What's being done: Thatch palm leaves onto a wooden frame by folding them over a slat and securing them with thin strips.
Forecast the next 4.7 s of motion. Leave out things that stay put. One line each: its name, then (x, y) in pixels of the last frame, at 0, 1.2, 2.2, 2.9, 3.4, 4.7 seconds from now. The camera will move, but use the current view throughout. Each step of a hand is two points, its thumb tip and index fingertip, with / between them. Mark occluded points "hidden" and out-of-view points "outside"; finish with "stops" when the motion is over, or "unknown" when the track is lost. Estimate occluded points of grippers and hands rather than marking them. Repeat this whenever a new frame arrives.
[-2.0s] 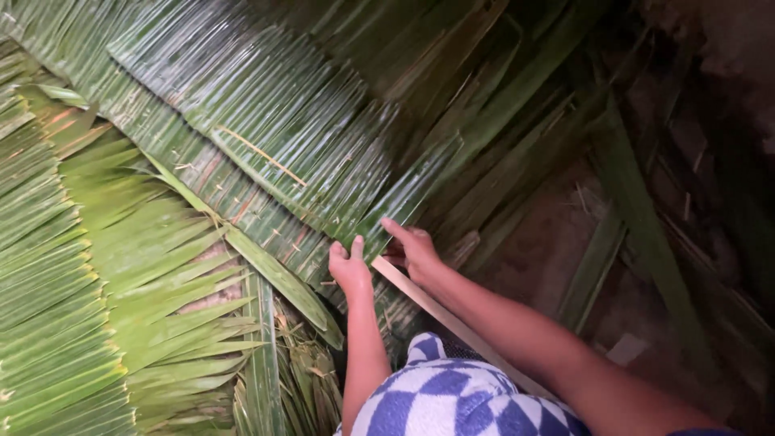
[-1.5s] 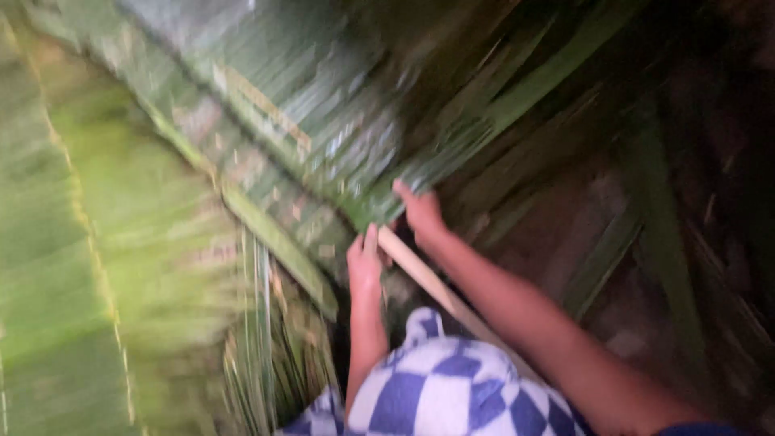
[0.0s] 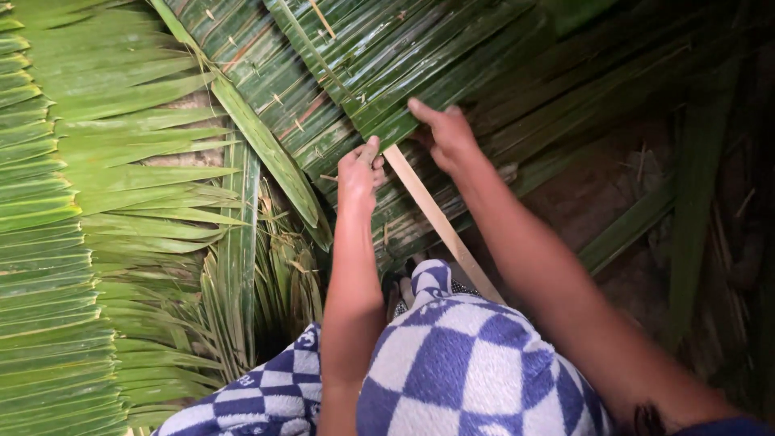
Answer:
green palm leaf: (448, 87) (473, 104) (458, 83) (446, 81) (458, 87) (445, 85)
left hand: (373, 136)/(373, 155) (376, 120)/(362, 119) (373, 121)/(355, 133) (370, 137)/(373, 149) (363, 104)/(356, 102) (377, 146)/(380, 152)
right hand: (404, 96)/(419, 101) (431, 119)/(432, 110) (416, 86)/(431, 89) (403, 110)/(411, 98) (409, 112)/(416, 107) (389, 105)/(393, 111)

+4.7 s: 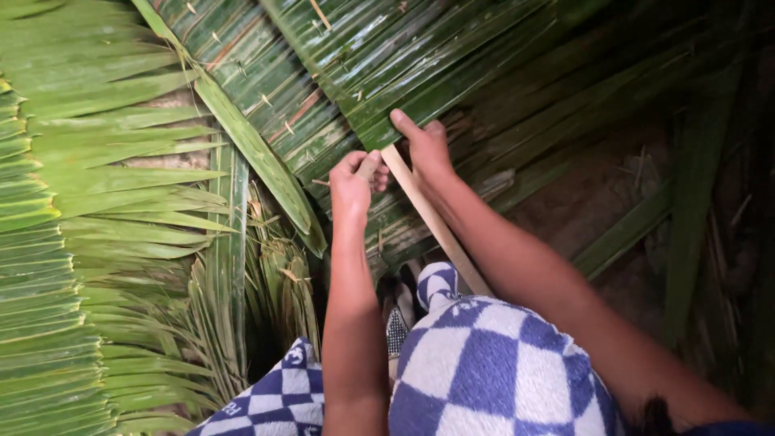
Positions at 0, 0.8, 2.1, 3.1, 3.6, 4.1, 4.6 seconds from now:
green palm leaf: (442, 94) (452, 90) (449, 97) (448, 86) (457, 87) (446, 88) (444, 92)
left hand: (374, 154)/(376, 161) (391, 108)/(361, 107) (367, 154)/(371, 160) (368, 120)/(355, 109) (374, 98)/(347, 100) (359, 133)/(363, 146) (370, 153)/(379, 166)
right hand: (387, 114)/(390, 119) (397, 106)/(404, 111) (383, 117)/(401, 131) (383, 117)/(390, 115) (422, 86)/(433, 102) (399, 100)/(401, 103) (385, 112)/(398, 126)

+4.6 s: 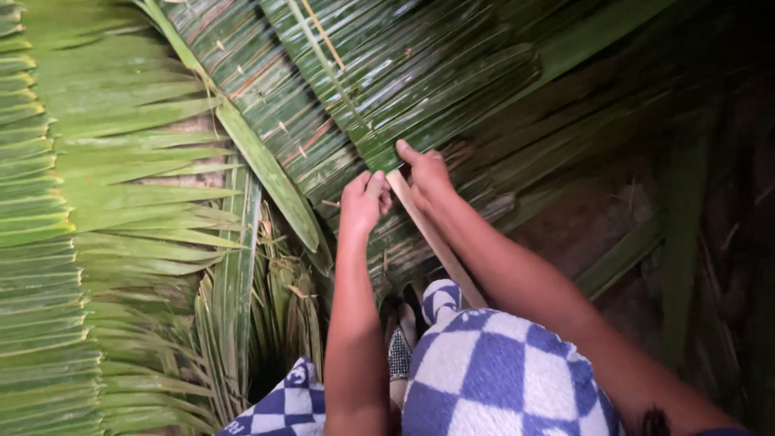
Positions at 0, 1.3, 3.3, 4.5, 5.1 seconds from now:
left hand: (378, 174)/(386, 187) (380, 137)/(367, 135) (306, 434)/(304, 425) outside unknown
right hand: (393, 136)/(404, 149) (399, 143)/(406, 139) (354, 265)/(316, 239) outside/(270, 416) unknown

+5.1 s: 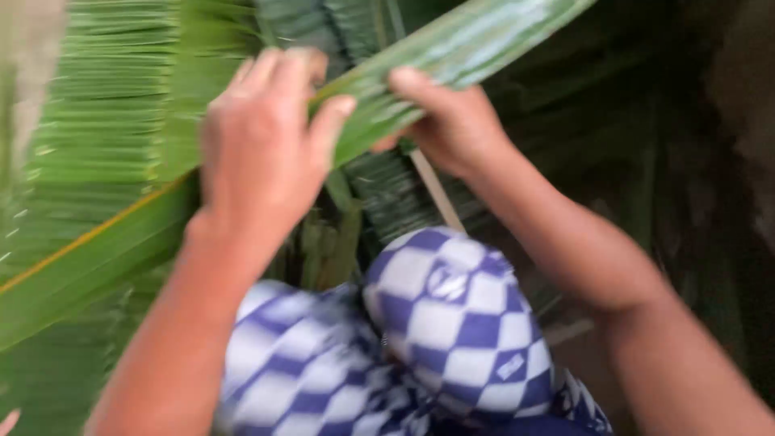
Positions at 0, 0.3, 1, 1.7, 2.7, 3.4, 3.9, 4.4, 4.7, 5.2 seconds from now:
green palm leaf: (351, 115) (404, 162) (405, 186) (400, 189) (417, 176) (434, 170) (469, 162) (468, 156) (479, 165) (474, 155)
left hand: (338, 101)/(317, 72) (440, 193)/(436, 199) (405, 182)/(398, 187) (405, 186)/(400, 193) (430, 175)/(408, 174) (425, 174)/(416, 175) (418, 177)/(410, 177) (420, 171)/(410, 173) (415, 186)/(416, 199) (412, 180)/(414, 192)
right hand: (403, 84)/(387, 79) (469, 139)/(465, 144) (434, 174)/(434, 178) (424, 165)/(432, 176) (426, 165)/(435, 177) (462, 164)/(445, 176) (473, 197)/(481, 191) (435, 145)/(442, 171) (442, 173)/(444, 185) (433, 165)/(439, 179)

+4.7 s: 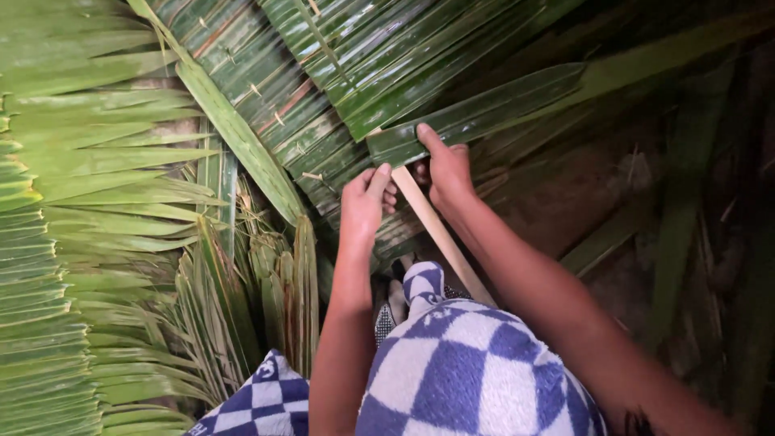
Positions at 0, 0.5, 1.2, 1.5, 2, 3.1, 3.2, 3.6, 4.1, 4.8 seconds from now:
green palm leaf: (478, 115) (471, 101) (483, 106) (484, 115) (488, 121) (489, 127) (488, 124) (456, 91) (454, 86) (467, 80)
left hand: (386, 166)/(390, 182) (380, 159)/(386, 174) (380, 155)/(387, 171) (369, 149)/(370, 164) (377, 136)/(377, 158) (364, 143)/(375, 165) (368, 144)/(375, 167) (371, 145)/(382, 166) (363, 131)/(346, 135) (384, 109)/(365, 114)
right hand: (424, 130)/(428, 143) (409, 120)/(419, 137) (420, 123)/(428, 133) (418, 125)/(421, 141) (420, 133)/(428, 139) (415, 123)/(424, 132) (417, 125)/(424, 132) (407, 114)/(410, 120) (408, 123)/(408, 126) (399, 96)/(408, 98)

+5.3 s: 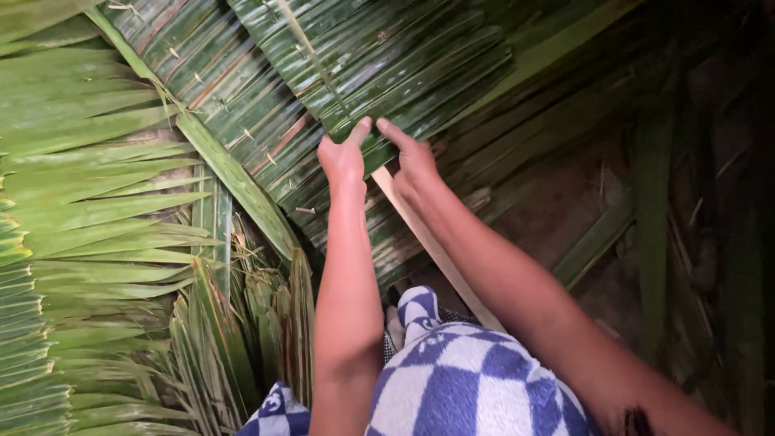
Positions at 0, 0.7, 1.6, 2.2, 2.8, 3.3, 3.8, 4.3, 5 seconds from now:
thin binding strip: (297, 30) (297, 30) (259, 103) (397, 241) (469, 217) (472, 135) (514, 117) (464, 122) (462, 133)
left hand: (371, 117)/(352, 123) (356, 128)/(344, 144) (323, 116)/(318, 119) (353, 122)/(348, 125) (353, 119)/(352, 124) (349, 107)/(345, 111) (355, 139)/(351, 128) (357, 164)/(360, 160) (368, 149)/(362, 143)
right hand: (380, 122)/(393, 121) (376, 113)/(389, 124) (378, 109)/(391, 118) (375, 109)/(391, 119) (380, 107)/(395, 122) (379, 115)/(390, 122) (379, 101)/(385, 113) stops

